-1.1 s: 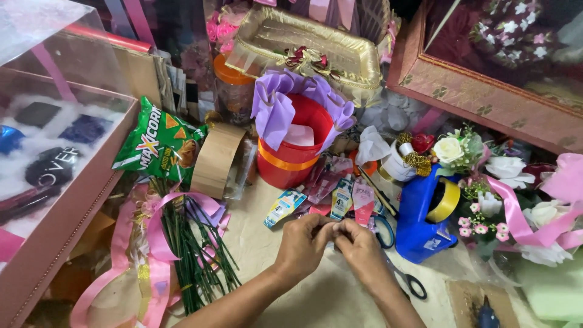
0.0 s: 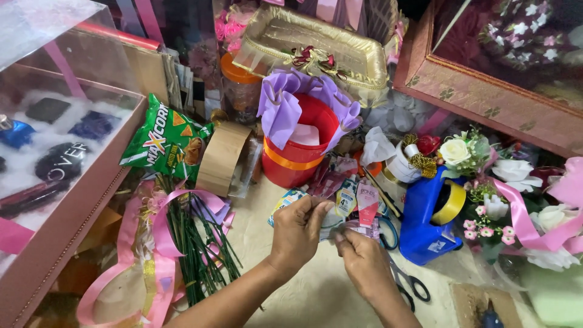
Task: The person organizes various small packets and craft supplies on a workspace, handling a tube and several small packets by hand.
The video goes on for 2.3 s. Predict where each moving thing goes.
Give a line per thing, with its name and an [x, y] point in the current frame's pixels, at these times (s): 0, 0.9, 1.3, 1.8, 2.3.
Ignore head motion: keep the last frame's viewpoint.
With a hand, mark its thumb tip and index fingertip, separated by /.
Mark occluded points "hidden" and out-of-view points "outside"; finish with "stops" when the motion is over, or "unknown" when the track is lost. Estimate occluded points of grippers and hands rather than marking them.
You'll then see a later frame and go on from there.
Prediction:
white and blue spouted sachet: [330, 224] [340, 262] [343, 262] [352, 270] [348, 261]
left hand: [330, 204]/[329, 210] [349, 221]/[343, 234] [348, 219]/[333, 237] [364, 237]/[361, 238] [349, 233]/[346, 225]
right hand: [338, 237]/[345, 254] [347, 235]/[351, 242] [360, 237]/[357, 224] [368, 236]/[364, 241] [428, 238]/[421, 251]

